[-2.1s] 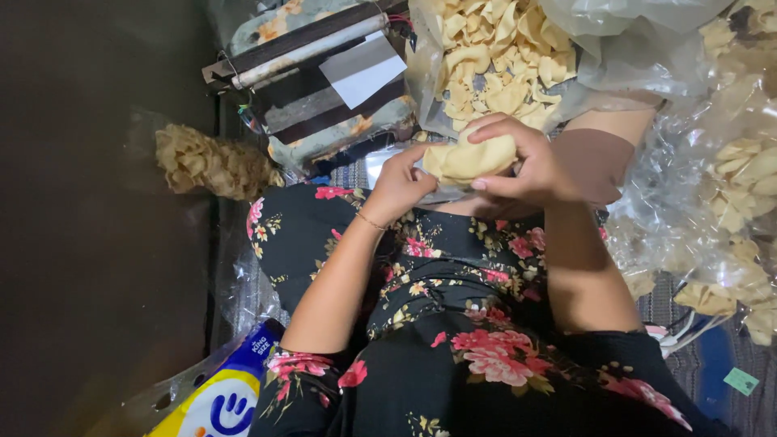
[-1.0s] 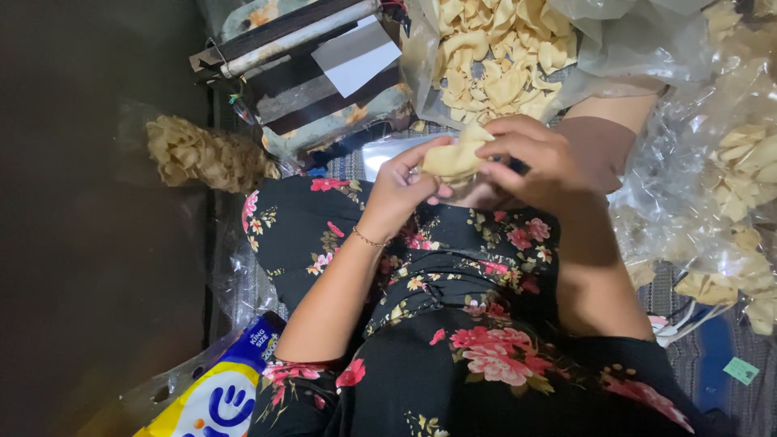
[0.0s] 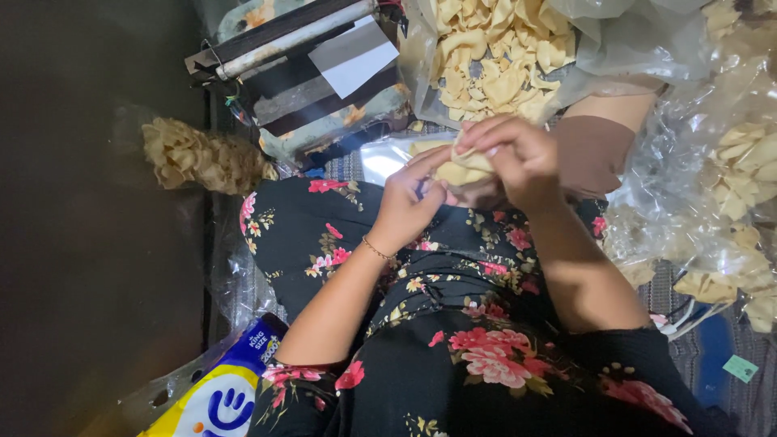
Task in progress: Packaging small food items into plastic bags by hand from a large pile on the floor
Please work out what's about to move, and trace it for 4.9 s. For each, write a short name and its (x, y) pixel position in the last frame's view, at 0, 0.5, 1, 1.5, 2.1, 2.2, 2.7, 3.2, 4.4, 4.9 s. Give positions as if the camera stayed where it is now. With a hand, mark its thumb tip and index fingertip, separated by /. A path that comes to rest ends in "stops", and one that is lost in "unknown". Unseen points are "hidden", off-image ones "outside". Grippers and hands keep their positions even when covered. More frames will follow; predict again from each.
small clear plastic bag: (464, 187) (458, 188) (460, 187) (460, 183) (448, 182) (441, 170) (445, 176) (449, 181) (436, 202) (434, 177)
handful of pale yellow chips: (464, 166) (458, 167) (454, 168) (461, 160) (447, 171) (444, 169) (445, 180) (446, 189) (434, 206) (431, 178)
left hand: (441, 185)/(451, 152) (445, 178)/(444, 153) (446, 185)/(448, 146) (439, 185)/(444, 136) (442, 186)/(445, 134) (436, 183)/(439, 131) (435, 185)/(444, 135) (450, 221)/(430, 156) (429, 213)/(431, 188) (431, 187)/(426, 149)
right hand: (488, 146)/(486, 150) (455, 174)/(450, 171) (460, 157)/(454, 148) (486, 149)/(483, 143) (448, 174)/(441, 159) (456, 174)/(445, 160) (443, 190)/(447, 188) (447, 141)/(453, 151) (529, 102)/(517, 84) (518, 91)/(511, 88)

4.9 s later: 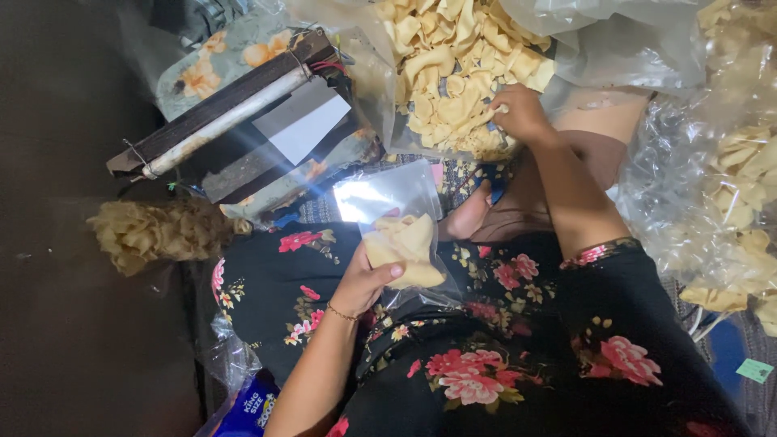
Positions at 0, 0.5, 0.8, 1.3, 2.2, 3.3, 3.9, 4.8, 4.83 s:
small clear plastic bag: (406, 250) (401, 190) (411, 186) (405, 217) (443, 255) (424, 283) (421, 287) (409, 261) (407, 261)
handful of pale yellow chips: (403, 251) (395, 195) (405, 191) (396, 233) (430, 267) (420, 301) (416, 305) (407, 280) (405, 280)
few pale yellow chips: (495, 112) (487, 94) (430, 126) (418, 174) (469, 226) (415, 262) (418, 255) (413, 254) (409, 251)
left hand: (402, 269)/(396, 214) (404, 221)/(373, 174) (404, 225)/(379, 178) (411, 261)/(377, 198) (433, 288)/(432, 231) (395, 232)/(407, 214) (413, 251)/(422, 219) (373, 258)/(372, 255) (365, 257)/(365, 256)
right hand: (495, 112)/(488, 109) (492, 95)/(482, 84) (452, 166)/(434, 156) (447, 215)/(423, 200) (464, 227)/(452, 211) (427, 263)/(420, 251) (433, 241)/(424, 239) (450, 219)/(453, 216) (455, 213)/(459, 214)

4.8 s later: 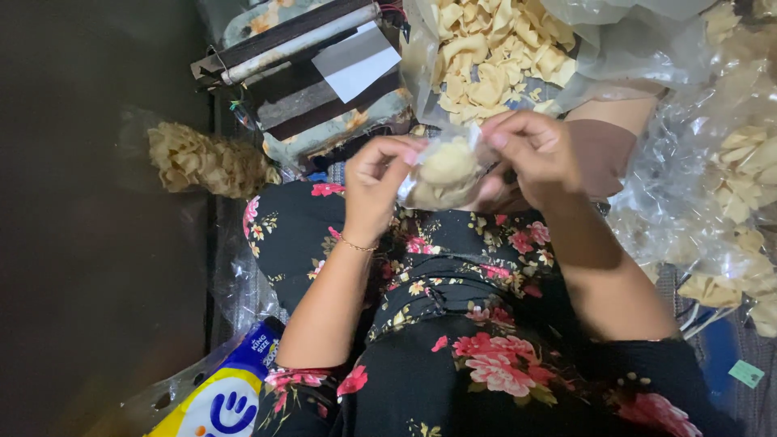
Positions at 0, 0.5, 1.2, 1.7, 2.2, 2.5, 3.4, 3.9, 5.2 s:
small clear plastic bag: (447, 170) (440, 178) (398, 145) (339, 112) (340, 108) (341, 125) (486, 195) (499, 222) hidden
handful of pale yellow chips: (442, 188) (437, 195) (396, 161) (348, 134) (348, 130) (349, 146) (482, 212) (485, 225) hidden
few pale yellow chips: (449, 160) (440, 172) (395, 138) (325, 86) (325, 83) (331, 104) (488, 184) hidden hidden
left hand: (413, 153)/(414, 153) (395, 158)/(406, 149) (355, 132)/(364, 137) (284, 78)/(286, 78) (283, 74)/(287, 76) (286, 92)/(290, 91) (450, 167)/(449, 170) (515, 233)/(503, 197) (407, 181)/(399, 165)
right hand: (493, 134)/(495, 137) (493, 166)/(496, 159) (431, 114)/(434, 113) (356, 41)/(356, 44) (357, 37)/(357, 37) (370, 56)/(370, 57) (510, 156)/(508, 164) (483, 234)/(491, 182) (546, 61)/(550, 50)

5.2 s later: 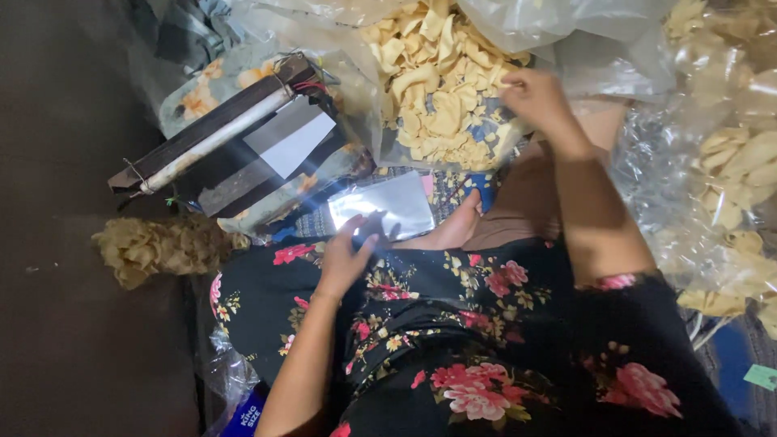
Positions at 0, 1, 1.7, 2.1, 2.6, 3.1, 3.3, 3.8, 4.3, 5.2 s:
small clear plastic bag: (382, 208) (382, 208) (389, 204) (385, 206) (387, 229) (382, 245) (390, 264) (390, 262) (400, 256) (388, 267)
small stack of pale yellow chips: hidden hidden (476, 107) (480, 130) (439, 200) (412, 267) (412, 277) (401, 274) (408, 254) (388, 270)
left hand: (374, 237)/(366, 218) (367, 219)/(345, 196) (350, 209)/(343, 194) (347, 216)/(336, 195) (335, 249)/(340, 222) (379, 259)/(391, 246) (391, 268)/(398, 242) (379, 267)/(388, 234) (388, 258)/(395, 233) (394, 288)/(372, 244)
right hand: (502, 91)/(506, 76) (433, 118)/(440, 93) (473, 116)/(473, 99) (470, 130)/(474, 106) (462, 200)/(462, 162) (429, 291)/(402, 238) (430, 295)/(395, 246) (415, 296)/(394, 260) (413, 266)/(401, 241) (409, 210)/(399, 204)

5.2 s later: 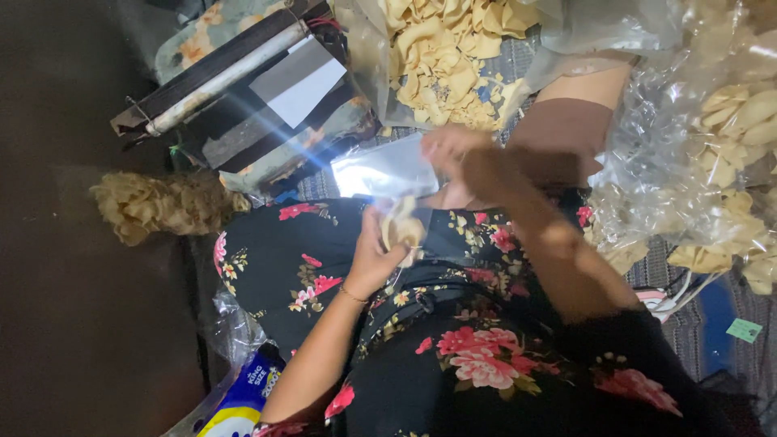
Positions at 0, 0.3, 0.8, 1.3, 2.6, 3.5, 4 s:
small clear plastic bag: (401, 226) (404, 248) (397, 226) (392, 209) (456, 174) (426, 234) (405, 237)
small stack of pale yellow chips: (402, 228) (404, 260) (400, 243) (396, 213) (437, 191) (421, 265) (399, 259)
bunch of pale yellow chips: hidden hidden (448, 59) (446, 51) (471, 157) (431, 209) (414, 218)
left hand: (408, 246)/(386, 202) (403, 267)/(398, 227) (400, 266)/(399, 228) (402, 233)/(394, 196) (435, 214)/(424, 159) (415, 207)/(424, 183) (401, 229)/(376, 185)
right hand: (427, 162)/(418, 157) (487, 116)/(487, 106) (443, 87)/(440, 34) (450, 70)/(441, 44) (472, 129)/(471, 124) (453, 211)/(432, 181) (419, 200)/(417, 203)

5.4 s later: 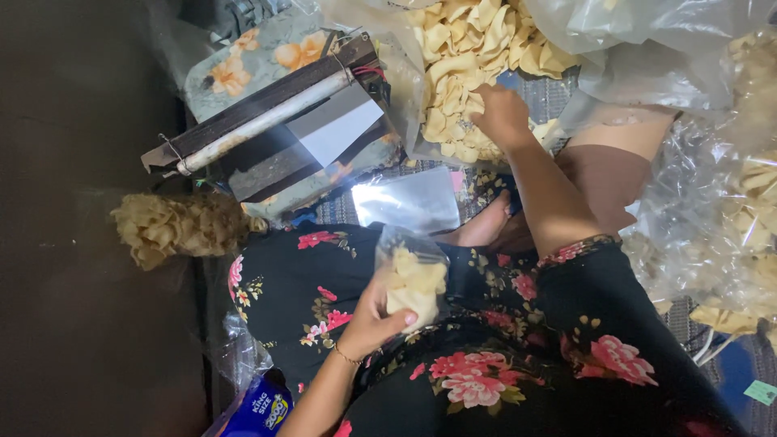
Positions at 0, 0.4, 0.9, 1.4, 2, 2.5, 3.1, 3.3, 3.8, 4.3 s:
small clear plastic bag: (412, 279) (418, 222) (424, 212) (424, 240) (455, 247) (467, 264) (461, 297) (453, 286) (451, 285) (441, 260)
small stack of pale yellow chips: (410, 306) (412, 244) (405, 229) (402, 254) (428, 266) (438, 286) (450, 323) (443, 313) (440, 314) (425, 282)
bunch of pale yellow chips: (416, 272) (421, 208) (430, 208) (431, 234) (461, 245) (473, 261) (469, 287) (460, 277) (459, 271) (442, 258)
few curled yellow chips: (481, 104) (495, 107) (500, 189) (556, 237) (514, 239) (508, 249) (468, 266) (461, 248) (457, 230) (460, 219)
left hand: (415, 317)/(404, 263) (426, 248)/(396, 198) (416, 248)/(407, 179) (413, 275)/(413, 205) (440, 286)/(430, 216) (452, 295)/(443, 219) (465, 271)/(465, 223) (452, 249)/(454, 211) (447, 240)/(453, 221) (444, 263)/(421, 205)
right hand: (473, 115)/(480, 96) (497, 109)/(501, 99) (506, 188)/(495, 177) (560, 239)/(543, 218) (518, 250)/(485, 213) (510, 246)/(484, 220) (471, 268)/(443, 264) (466, 242)/(437, 243) (449, 231)/(438, 228) (473, 212)/(458, 198)

